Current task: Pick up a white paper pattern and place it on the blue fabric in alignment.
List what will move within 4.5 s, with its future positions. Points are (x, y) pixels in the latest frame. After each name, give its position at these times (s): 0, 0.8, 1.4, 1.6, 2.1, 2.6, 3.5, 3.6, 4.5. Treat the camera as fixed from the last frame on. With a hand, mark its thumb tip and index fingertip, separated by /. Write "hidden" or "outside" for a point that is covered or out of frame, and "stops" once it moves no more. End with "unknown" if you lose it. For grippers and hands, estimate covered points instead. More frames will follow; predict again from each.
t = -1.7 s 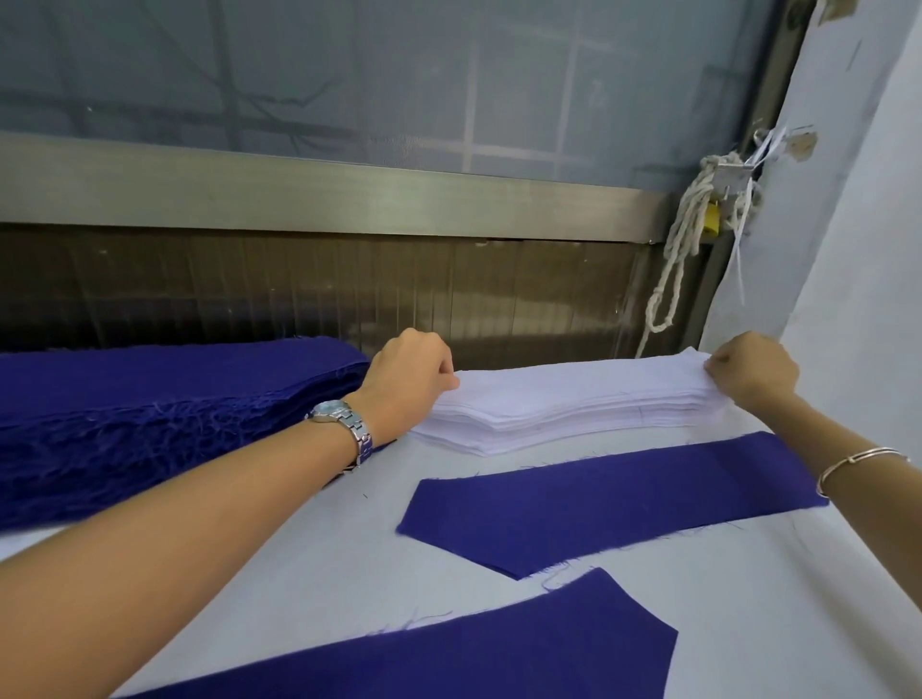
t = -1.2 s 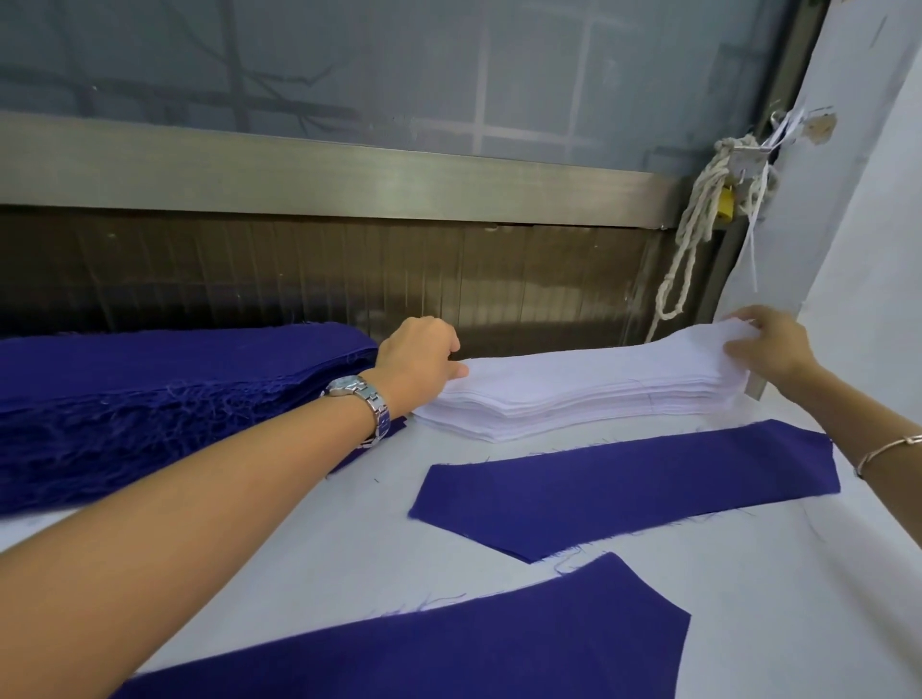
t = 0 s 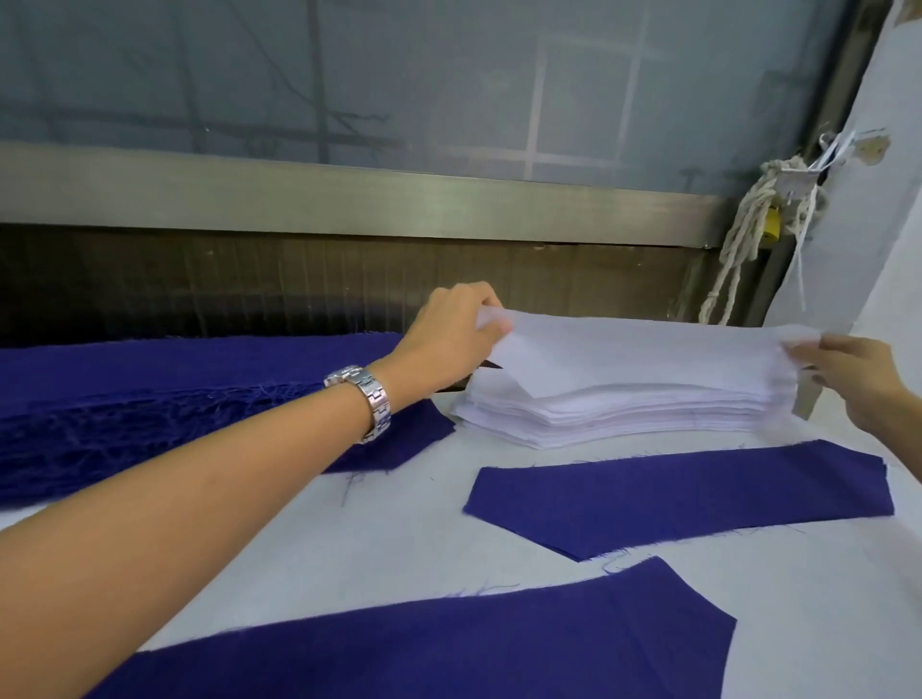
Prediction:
white paper pattern: (641, 355) (453, 511) (423, 633) (412, 638) (412, 638) (412, 640) (393, 642) (420, 661) (420, 661)
left hand: (504, 316)/(498, 322) (121, 566)/(116, 577) outside/(11, 695) outside outside outside (4, 683)/outside (125, 611)/(87, 636) (531, 372)/(517, 380)
right hand: (787, 351)/(790, 340) (678, 482)/(680, 482) (659, 586)/(668, 582) (657, 584)/(667, 584) (652, 586)/(662, 588) (659, 603)/(681, 597) (694, 585)/(710, 588) (671, 519)/(697, 539) (777, 365)/(785, 371)

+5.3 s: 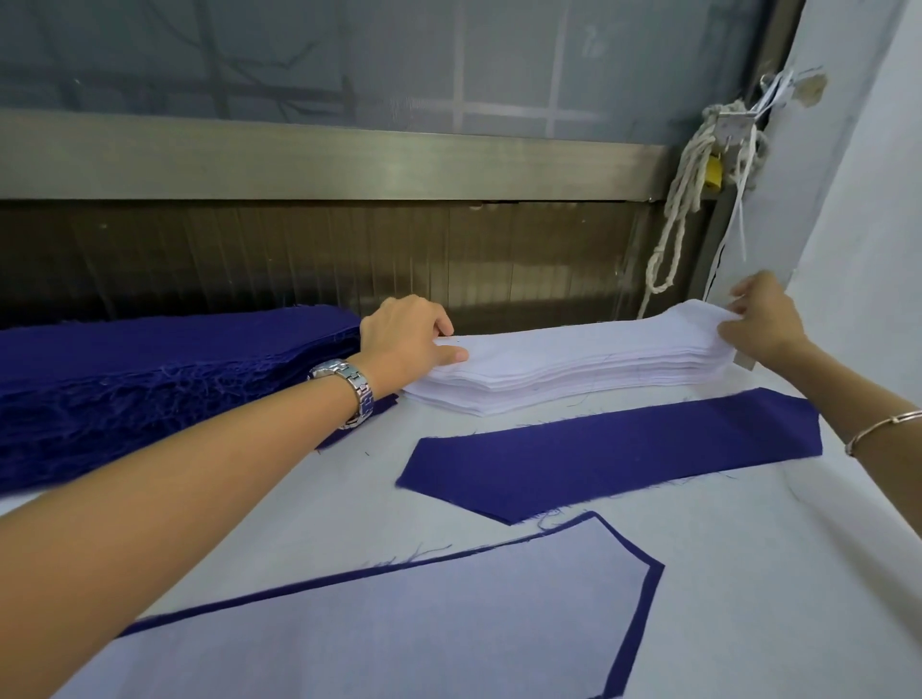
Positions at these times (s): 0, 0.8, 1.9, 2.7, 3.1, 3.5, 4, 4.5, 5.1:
white paper pattern: (579, 347) (593, 344) (468, 366) (314, 626) (315, 646) (314, 645) (320, 646) (326, 642) (321, 638)
left hand: (470, 345)/(450, 327) (469, 348)/(468, 329) (197, 365)/(172, 409) outside outside outside outside outside outside
right hand: (732, 328)/(738, 301) (736, 335)/(746, 329) (697, 347)/(709, 369) (600, 536)/(640, 541) (601, 561)/(643, 565) (601, 575)/(648, 562) (602, 583)/(649, 568) (610, 582)/(651, 571) (626, 572)/(666, 558)

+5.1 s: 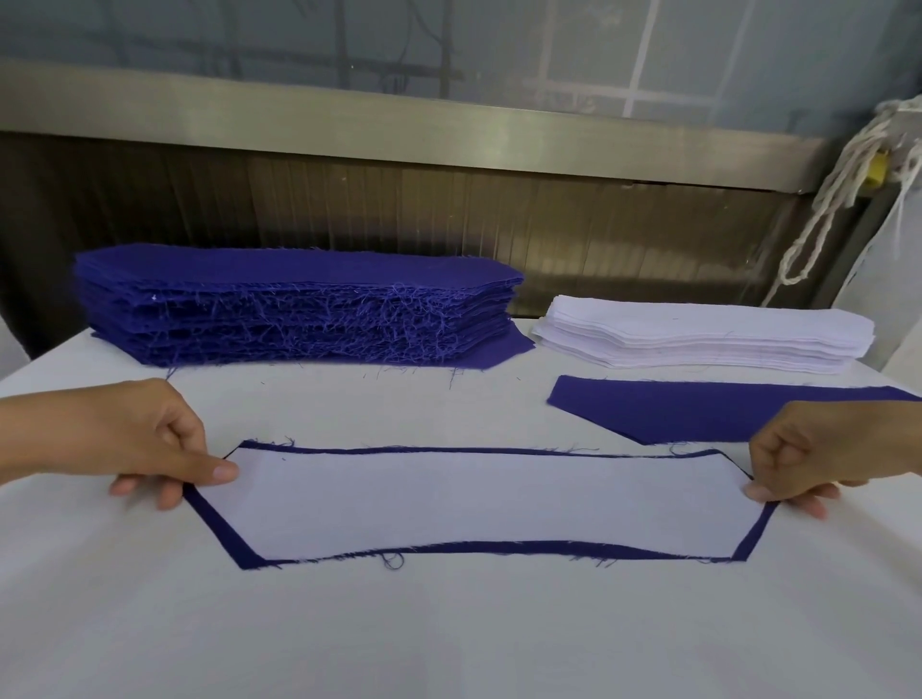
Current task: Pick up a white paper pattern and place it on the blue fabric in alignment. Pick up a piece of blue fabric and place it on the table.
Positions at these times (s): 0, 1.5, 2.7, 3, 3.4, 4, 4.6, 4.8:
blue fabric piece: (300, 268) (345, 268) (351, 255) (327, 256) (325, 248) (428, 284) (500, 493) (496, 499)
left hand: (242, 476)/(187, 493) (348, 264)/(349, 263) (349, 268)/(345, 213) (301, 249)/(298, 235) (162, 235)/(157, 215) (203, 250)/(209, 256) (249, 447)/(250, 467) (251, 458)/(241, 481)
right hand: (743, 493)/(777, 496) (487, 256)/(492, 264) (515, 232)/(509, 227) (520, 231)/(514, 223) (524, 223)/(516, 212) (671, 266)/(663, 252) (726, 449)/(713, 446) (723, 453)/(709, 451)

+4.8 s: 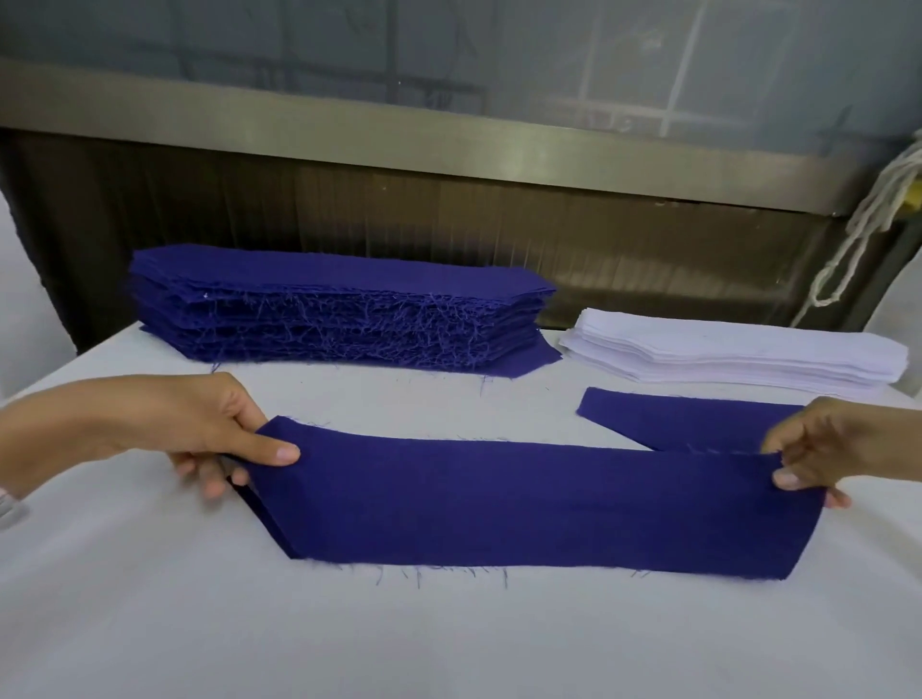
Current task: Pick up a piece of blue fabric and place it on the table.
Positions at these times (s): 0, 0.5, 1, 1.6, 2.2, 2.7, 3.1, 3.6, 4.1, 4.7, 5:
blue fabric piece: (530, 506) (525, 510) (523, 510) (515, 509) (513, 508) (518, 507) (524, 494) (646, 379) (770, 388) (757, 429) (761, 431)
left hand: (299, 453)/(282, 476) (306, 465)/(270, 493) (313, 466)/(256, 492) (305, 457)/(218, 471) (300, 465)/(270, 450) (316, 467)/(299, 443) (308, 452)/(304, 472) (446, 350)/(429, 385) (594, 358)/(587, 382) (599, 399)/(581, 410) (601, 399)/(586, 420)
right hand: (750, 472)/(734, 471) (740, 474)/(732, 480) (737, 473)/(729, 477) (765, 483)/(769, 485) (747, 495)/(768, 497) (751, 485)/(723, 461) (777, 463)/(766, 471) (879, 356)/(906, 361) outside outside outside

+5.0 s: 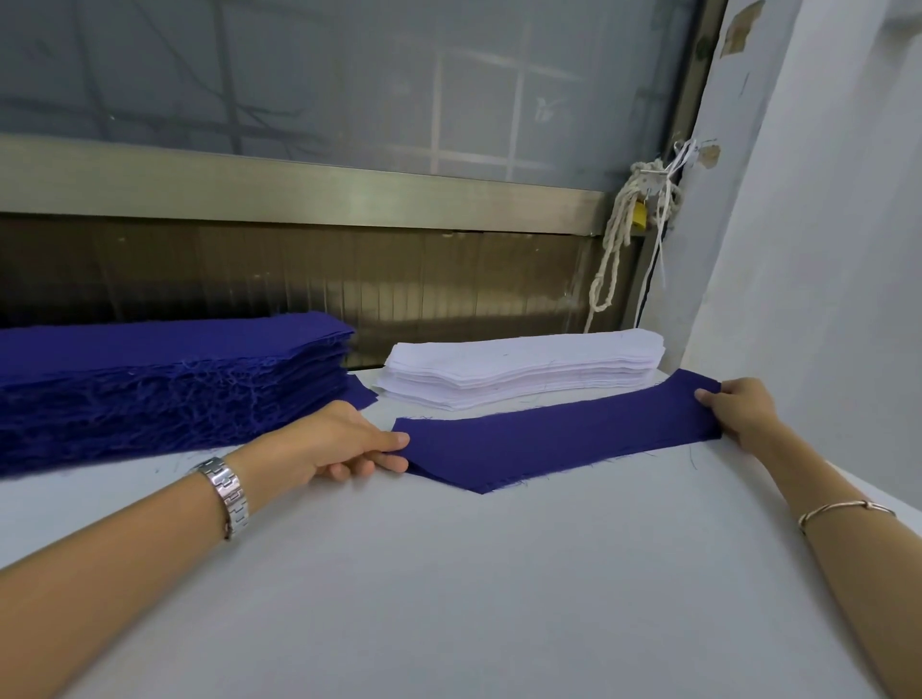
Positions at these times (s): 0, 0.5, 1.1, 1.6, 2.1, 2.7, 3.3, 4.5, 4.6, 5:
blue fabric piece: (562, 435) (566, 437) (570, 439) (569, 441) (567, 442) (561, 435) (424, 465) stops
blue fabric piece: (158, 344) (158, 344) (158, 344) (158, 344) (158, 344) (158, 344) (158, 344) (75, 346) stops
left hand: (408, 440)/(397, 464) (417, 437)/(407, 453) (425, 449)/(405, 487) (422, 449)/(396, 486) (419, 452)/(381, 489) (412, 442)/(370, 477) (245, 347)/(216, 367) outside outside outside
right hand: (700, 401)/(718, 412) (710, 395)/(718, 407) (712, 396)/(719, 410) (723, 403)/(739, 411) (722, 406)/(725, 412) (714, 404)/(720, 395) (585, 349)/(582, 349) (313, 315)/(324, 333) (313, 316)/(326, 333) (321, 317)/(339, 318)

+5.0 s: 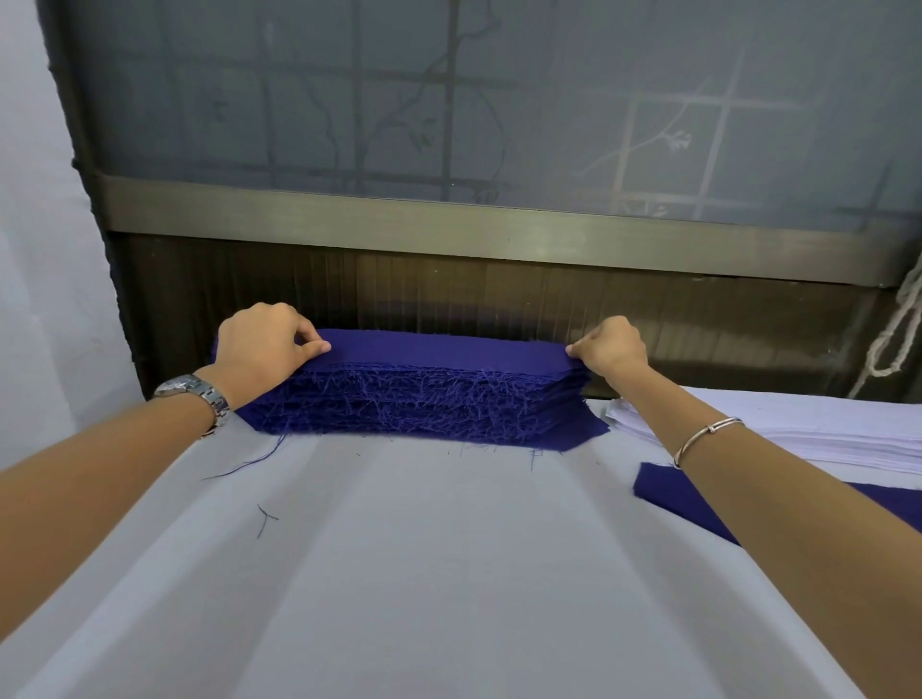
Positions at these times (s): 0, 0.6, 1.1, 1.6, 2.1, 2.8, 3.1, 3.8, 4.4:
blue fabric piece: (421, 350) (420, 350) (419, 350) (421, 347) (431, 341) (430, 326) (492, 342) (586, 576) (594, 592)
left hand: (328, 337)/(317, 338) (329, 337)/(316, 339) (347, 334)/(319, 339) (371, 341)/(382, 309) (366, 330)/(368, 315) (265, 299)/(254, 292) (306, 308)/(298, 323) (363, 514)/(323, 533) (368, 526)/(323, 543)
right hand: (568, 346)/(580, 349) (570, 343)/(571, 357) (575, 338)/(574, 326) (585, 326)/(578, 322) (593, 323)/(590, 317) (626, 301)/(622, 294) (697, 315)/(699, 318) (835, 557)/(859, 551) (841, 581)/(861, 577)

